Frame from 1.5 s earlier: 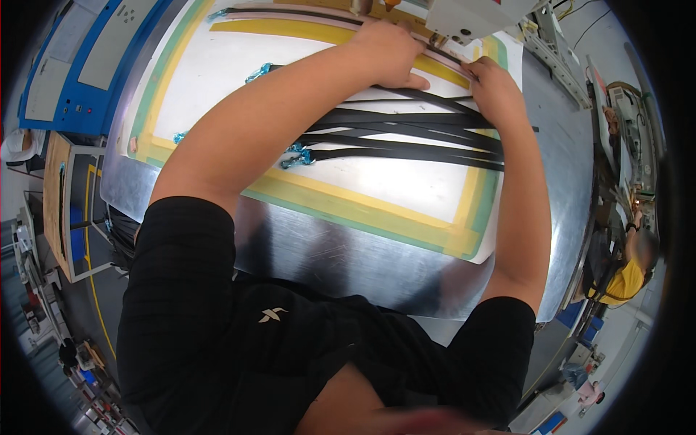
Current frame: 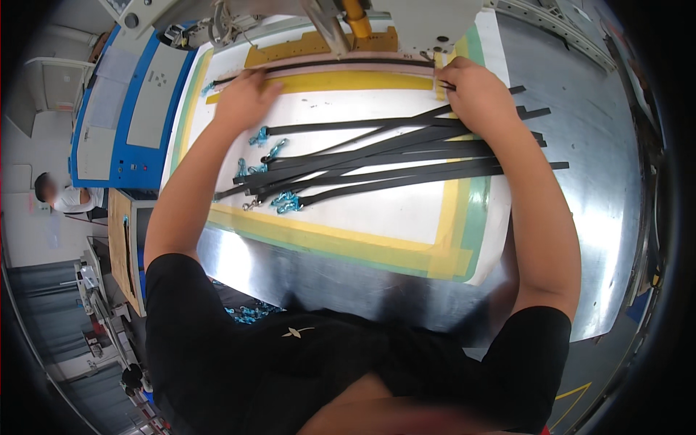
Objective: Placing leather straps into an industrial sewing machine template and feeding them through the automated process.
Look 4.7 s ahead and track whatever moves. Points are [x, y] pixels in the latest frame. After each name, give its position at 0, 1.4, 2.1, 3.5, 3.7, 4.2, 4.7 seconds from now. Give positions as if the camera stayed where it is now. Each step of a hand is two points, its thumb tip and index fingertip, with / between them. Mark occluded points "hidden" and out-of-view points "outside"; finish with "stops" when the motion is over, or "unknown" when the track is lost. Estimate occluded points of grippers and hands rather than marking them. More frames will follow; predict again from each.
black strap with blue clasp: [332, 62] [270, 157] [294, 137] hidden [607, 386] [557, 346] hidden
black strap with blue clasp: [375, 123] [375, 123] [375, 123] [369, 111] [367, 104] [355, 99] [307, 111]
small black thread snips: [449, 87] [430, 75] hidden hidden hidden hidden hidden
left hand: [278, 84]/[261, 71] [177, 209]/[184, 232] [186, 163]/[193, 181] [267, 124]/[271, 112] [255, 122]/[259, 110] [235, 126]/[239, 114] [216, 138]/[219, 128]
right hand: [457, 86]/[440, 73] [437, 83]/[435, 70] [436, 94]/[435, 79] unknown

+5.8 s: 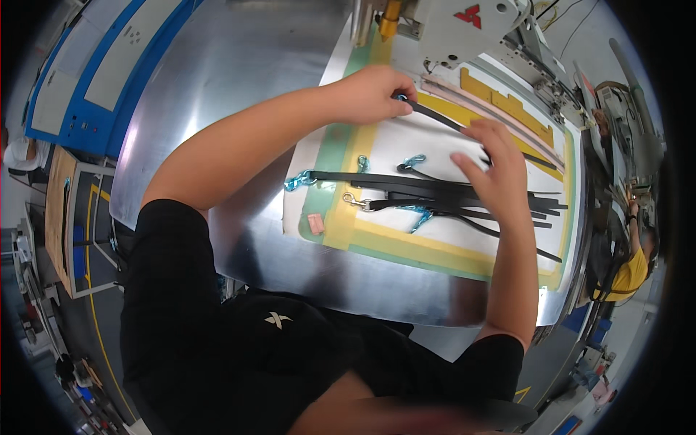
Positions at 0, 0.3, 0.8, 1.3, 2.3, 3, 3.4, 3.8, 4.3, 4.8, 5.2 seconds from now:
black strap with blue clasp: [468, 132] [496, 132] [505, 130] [501, 128] [498, 127] [499, 129] [497, 128] [510, 135] [507, 133] [506, 132] [520, 141]
small black thread snips: [486, 159] [484, 140] [480, 116] [473, 119] [506, 142] [524, 145] [534, 147] [476, 130] [467, 126] stops
left hand: [406, 113]/[406, 103] [432, 113]/[429, 100] [426, 113]/[427, 86] [417, 100]/[433, 91] [414, 102]/[435, 92] [408, 101]/[432, 88] [430, 111]/[439, 91] [422, 117]/[423, 104] [433, 114]/[427, 79] [429, 113]/[431, 90] [448, 123]/[445, 104]
right hand: [451, 162]/[466, 134] [461, 122]/[463, 109] [475, 117]/[462, 103] [477, 118]/[457, 102] [516, 137]/[501, 127] [572, 187]/[565, 176] [532, 144]/[528, 136] [474, 129]/[466, 107] [471, 128]/[461, 104] [469, 128]/[461, 102] [478, 125]/[471, 104]

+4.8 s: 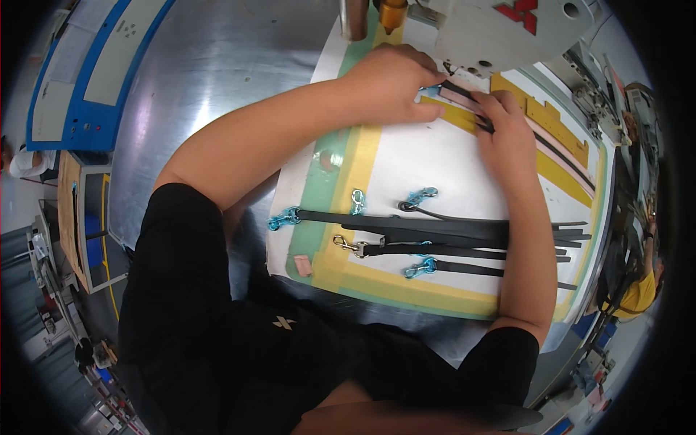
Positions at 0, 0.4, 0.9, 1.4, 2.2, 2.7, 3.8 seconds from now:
black strap with blue clasp: [531, 132] [543, 146] [529, 130] [532, 135] stops
left hand: [434, 110]/[438, 79] [458, 122]/[456, 96] [423, 114]/[416, 96] [428, 110]/[435, 76] [432, 118]/[435, 78] [434, 118]/[436, 77] [444, 122]/[442, 84]

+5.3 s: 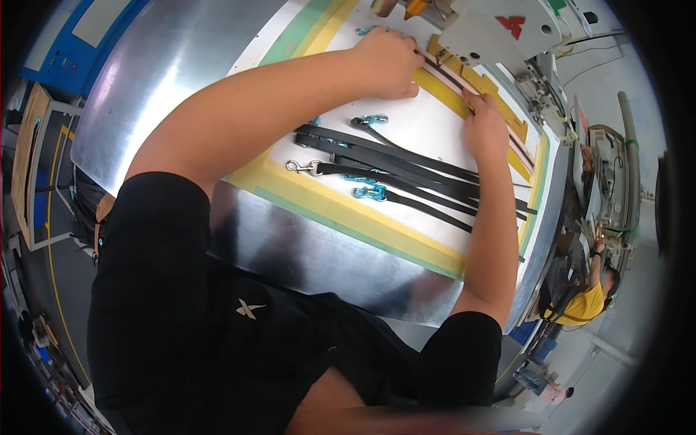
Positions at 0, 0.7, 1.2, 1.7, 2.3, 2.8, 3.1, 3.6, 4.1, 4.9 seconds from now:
black strap with blue clasp: [457, 84] [450, 77] [448, 71] [438, 66] [433, 61] [426, 59] stops
small black thread snips: [470, 109] hidden hidden hidden hidden hidden hidden hidden hidden [502, 151]
left hand: [411, 86]/[407, 61] [431, 108]/[424, 73] [444, 122]/[440, 81] [450, 130]/[446, 90] [459, 137]/[453, 95] [469, 141]/[469, 102] [471, 139]/[469, 103] [478, 145]/[478, 107] [485, 152]/[483, 115] [488, 152]/[487, 120]
right hand: [476, 115]/[465, 93] [474, 114]/[461, 90] [481, 119]/[468, 96] [498, 137]/[486, 114] [504, 142]/[492, 119] [506, 145]/[493, 121] [514, 151]/[501, 128] [519, 157]/[507, 137] [513, 150]/[503, 132] [505, 154]/[500, 130]

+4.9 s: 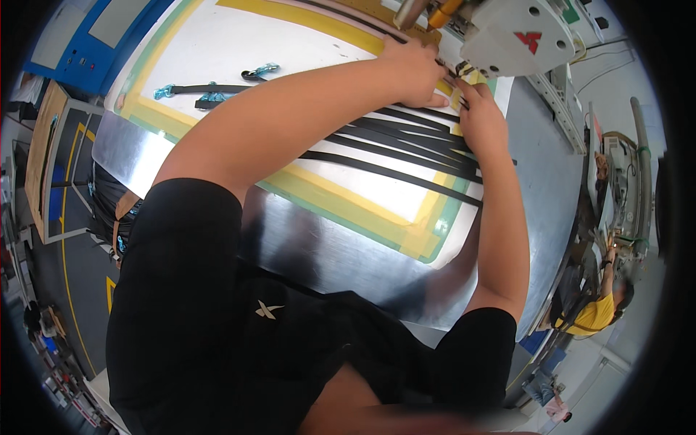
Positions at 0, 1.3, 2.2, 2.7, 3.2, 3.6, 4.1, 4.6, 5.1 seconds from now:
black strap with blue clasp: [357, 20] [358, 19] [385, 32] [383, 30] [430, 60] [430, 63] [436, 68] [423, 58] [404, 45]
bunch of black straps with clasps: [383, 138] [383, 138] [383, 138] [383, 138] [407, 180] [356, 143] [328, 132] stops
small black thread snips: [464, 103] [466, 85] [503, 97] hidden hidden hidden [400, 51] [384, 53] [354, 61]
left hand: [441, 102]/[438, 71] [273, 13]/outside [286, 12]/outside [291, 12]/outside [329, 38]/[332, 12] [330, 57]/[346, 29] [344, 67]/[361, 31] [322, 37]/[330, 26] [320, 33]/[326, 26]
right hand: [467, 107]/[459, 81] [471, 88]/[473, 79] [494, 98]/[500, 91] [480, 115]/[479, 99] [428, 208]/[451, 169] [378, 134]/[397, 103] [392, 47]/[395, 43] [375, 48]/[375, 35] [350, 56]/[337, 37]

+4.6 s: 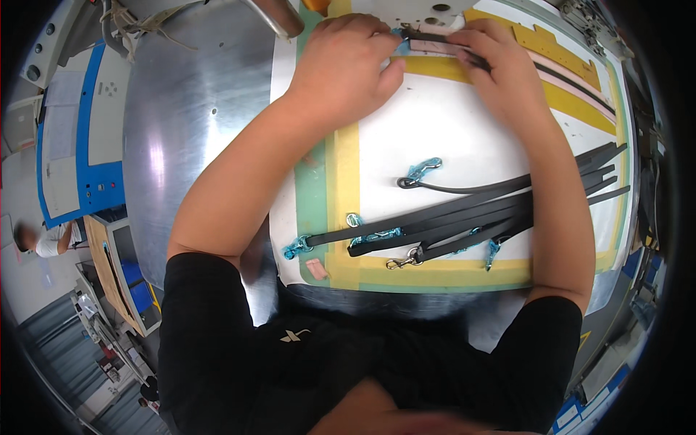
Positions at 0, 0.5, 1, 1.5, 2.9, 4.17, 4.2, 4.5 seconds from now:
black strap with blue clasp: [535, 66] [516, 57] [535, 65] [529, 62] [503, 53] [534, 67] stops
small black thread snips: [478, 61] [455, 88] [491, 81] [522, 70] hidden [479, 75] stops
left hand: [396, 64]/[393, 42] [393, 60]/[392, 45] [413, 79]/[419, 46] [408, 74]/[412, 45] [416, 72]/[415, 49] [415, 74]/[407, 37] stops
right hand: [465, 57]/[455, 37] [445, 81]/[416, 57] [465, 74]/[458, 64] [501, 60]/[496, 35] [557, 95]/[550, 92] [476, 75]/[452, 46] stops

